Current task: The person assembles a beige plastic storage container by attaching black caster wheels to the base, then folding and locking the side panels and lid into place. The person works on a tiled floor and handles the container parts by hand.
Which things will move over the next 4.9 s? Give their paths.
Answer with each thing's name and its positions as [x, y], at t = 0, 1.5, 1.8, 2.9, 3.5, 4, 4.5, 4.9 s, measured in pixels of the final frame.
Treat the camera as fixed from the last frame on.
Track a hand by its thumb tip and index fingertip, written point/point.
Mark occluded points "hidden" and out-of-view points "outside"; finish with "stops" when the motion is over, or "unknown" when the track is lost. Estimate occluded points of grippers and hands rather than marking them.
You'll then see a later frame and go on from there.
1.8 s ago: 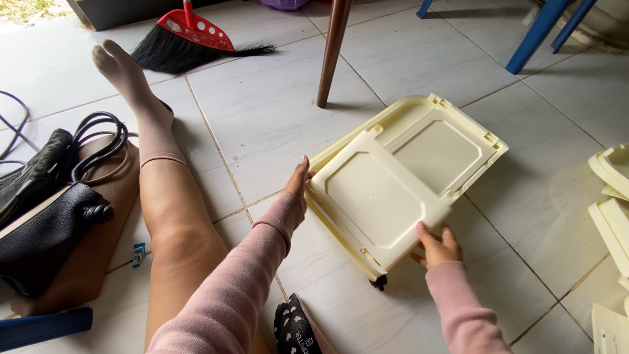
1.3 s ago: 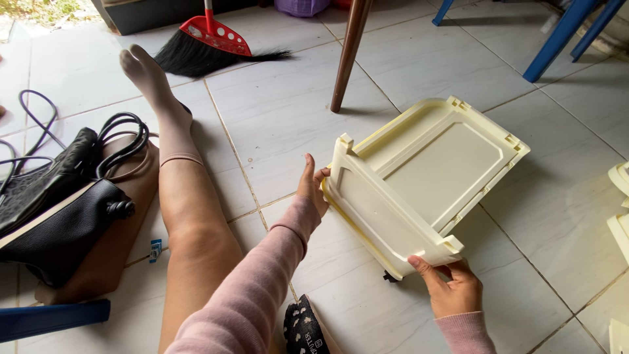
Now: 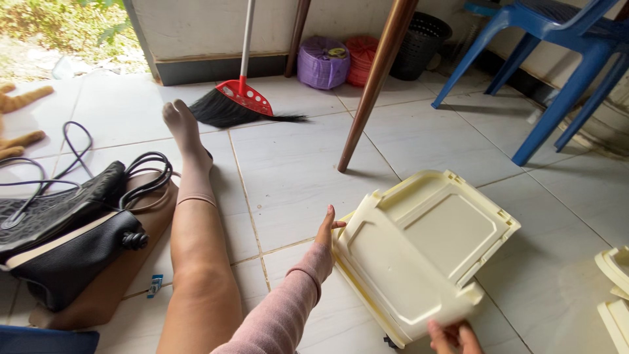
beige wheeled container base: [429, 249] [404, 232] [407, 234] [391, 259] [403, 247] stops
small beige side panel: [401, 270] [346, 231] [350, 231] [332, 255] [335, 234] stops
long beige plastic tray: [617, 267] [617, 267] [617, 267] [617, 267] [617, 267] outside outside outside
left hand: [330, 208]/[345, 226] [400, 294]/[390, 247] [392, 300]/[398, 260] [397, 339]/[403, 298] outside outside outside outside
right hand: [435, 322]/[448, 306] [441, 298]/[439, 271] [463, 299]/[457, 264] [469, 344]/[476, 302] outside outside outside outside

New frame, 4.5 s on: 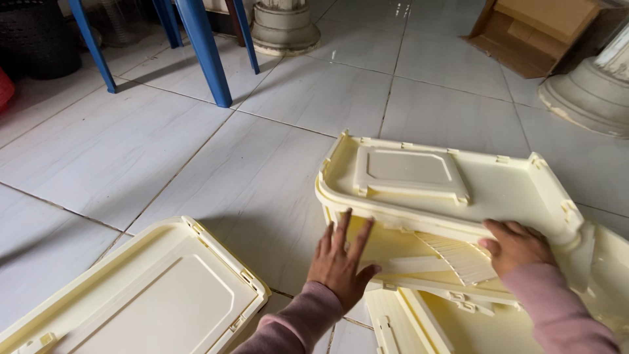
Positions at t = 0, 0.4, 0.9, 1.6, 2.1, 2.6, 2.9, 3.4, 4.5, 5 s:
beige wheeled container base: [118, 317] [118, 317] [118, 317] [118, 317] [118, 317] [118, 317] [118, 317] outside outside outside
small beige side panel: [34, 347] [34, 347] [34, 347] [34, 347] [34, 347] [34, 347] [34, 347] outside outside outside
small beige side panel: [409, 172] [409, 172] [428, 193] [413, 319] outside outside outside outside [49, 341] [44, 345]
long beige plastic tray: [452, 189] [487, 220] [479, 221] outside stops
left hand: [378, 268]/[371, 218] [409, 271]/[392, 226] [406, 274]/[391, 227] [301, 265]/[311, 224] outside outside outside outside outside outside/[5, 345]
right hand: [482, 238]/[486, 220] [491, 214]/[529, 213] [452, 210]/[517, 208] [543, 260]/[514, 219] [310, 340]/[288, 311] outside outside/[190, 334] [221, 323]/[250, 321] [163, 293]/[191, 266] [163, 302]/[191, 278]

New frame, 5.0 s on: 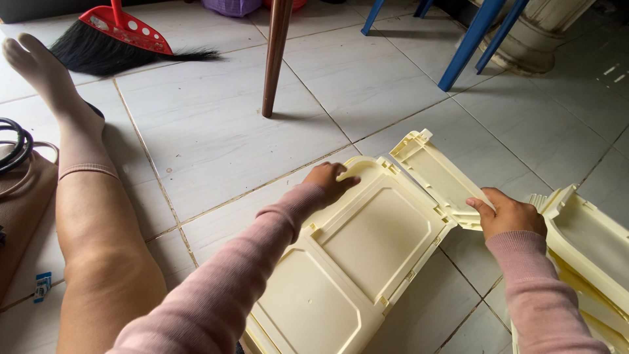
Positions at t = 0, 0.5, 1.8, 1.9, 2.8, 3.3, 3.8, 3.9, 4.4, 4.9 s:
beige wheeled container base: [339, 254] [341, 252] [344, 260] [346, 265] [343, 244] [295, 209] [296, 206] [297, 207] [304, 210] [319, 209]
small beige side panel: [307, 300] [307, 300] [307, 300] [307, 300] [287, 270] [295, 165] stops
small beige side panel: [442, 183] [438, 180] [404, 193] [402, 195] [398, 226] [364, 229] [361, 224] [360, 224] [368, 230] [381, 236]
left hand: [361, 179]/[344, 168] [403, 132]/[398, 138] [368, 166]/[360, 163] [354, 196]/[332, 177] [337, 238]/[338, 211] [340, 212]/[307, 207] [341, 221]/[311, 221] [340, 223]/[311, 222] [350, 224]/[321, 222] [367, 228]/[339, 227]
right hand: [470, 201]/[481, 199] [468, 202]/[484, 194] [424, 223]/[431, 213] [406, 230]/[417, 218] [452, 255]/[460, 243] [406, 287]/[404, 288] [407, 270]/[397, 266] [407, 267]/[399, 264] [403, 267]/[402, 261] [414, 277]/[419, 272]

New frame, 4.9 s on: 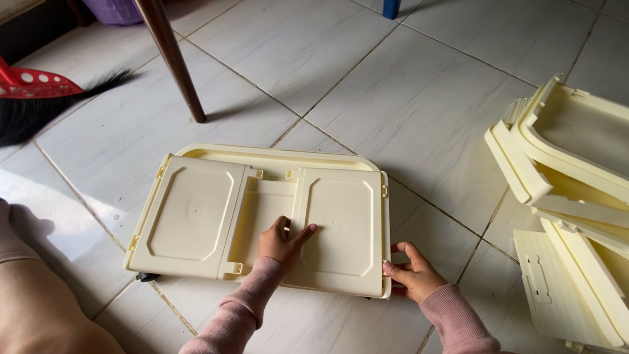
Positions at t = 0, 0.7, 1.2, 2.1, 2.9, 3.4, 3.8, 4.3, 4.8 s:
beige wheeled container base: [267, 216] [275, 189] [276, 189] [277, 196] [276, 193] [277, 196] [278, 197] [276, 202] [273, 202]
small beige side panel: [339, 229] [343, 207] [351, 206] [352, 209] [351, 208] [354, 209] [355, 210] [353, 209] [349, 219]
left hand: [315, 229]/[290, 232] [323, 206]/[300, 210] [328, 205]/[305, 207] [329, 206]/[306, 204] [328, 205]/[305, 203] [333, 208]/[305, 206] [334, 210]/[307, 207] [337, 215]/[304, 203] [333, 221]/[297, 201]
right hand: [386, 264]/[395, 253] [387, 244]/[391, 237] [397, 245]/[398, 240] [399, 248]/[399, 242] [406, 248]/[401, 241] [399, 248]/[402, 238] [398, 245]/[396, 244] [396, 249]/[394, 250] [382, 265]/[380, 268]

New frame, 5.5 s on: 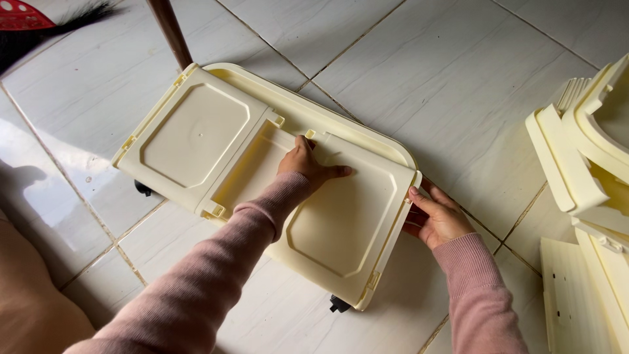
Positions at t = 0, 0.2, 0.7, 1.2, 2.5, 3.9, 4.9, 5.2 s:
beige wheeled container base: [270, 177] [273, 171] [277, 167] [277, 170] [244, 194] [333, 163] [326, 159] [326, 159]
small beige side panel: [341, 216] [343, 212] [348, 211] [348, 211] [380, 217] [520, 189] [399, 185] [399, 185]
left hand: [350, 175]/[307, 144] [354, 173]/[312, 144] [356, 171]/[313, 140] [356, 171]/[315, 140] [335, 222]/[352, 192] [302, 237]/[336, 207] [248, 144]/[257, 82] [311, 103]/[322, 82]
right hand: [411, 189]/[414, 179] [414, 187]/[414, 177] [414, 187]/[411, 185] [421, 188]/[415, 187] [340, 272]/[397, 243] [451, 238]/[475, 238] [520, 177]/[550, 99] [409, 210]/[450, 165]

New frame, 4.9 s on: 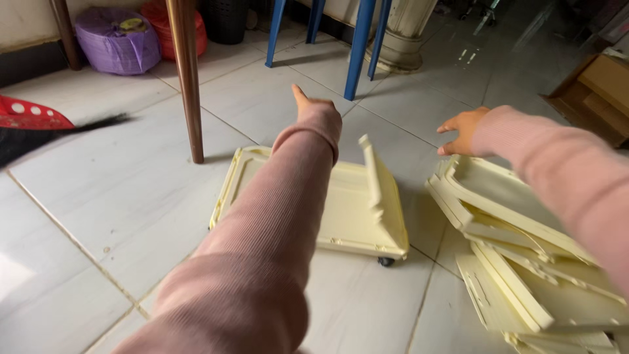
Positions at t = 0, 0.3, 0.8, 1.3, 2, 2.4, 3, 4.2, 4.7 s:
beige wheeled container base: [324, 206] [324, 206] [324, 206] [324, 206] [312, 202] [329, 211] [329, 207] [337, 217] [350, 201]
small beige side panel: [244, 182] [244, 182] [244, 182] [244, 182] [244, 182] [244, 182] [244, 182] [267, 193] [274, 185]
small beige side panel: [385, 197] [385, 197] [382, 190] [385, 180] [439, 174] [451, 172] [429, 157] stops
left hand: [327, 155]/[325, 131] [332, 150]/[335, 140] [357, 208]/[346, 196] [371, 177]/[365, 184] [390, 239]/[400, 216] [375, 238]/[394, 217] [353, 187]/[347, 168] [283, 133]/[302, 102] [284, 135]/[300, 103]
right hand: [441, 156]/[443, 131] [397, 201]/[411, 177] [385, 236]/[411, 190] [379, 237]/[409, 197] [433, 210]/[439, 204] [452, 202]/[459, 197] [444, 143]/[454, 124] [361, 178]/[354, 164] [308, 216]/[301, 171]

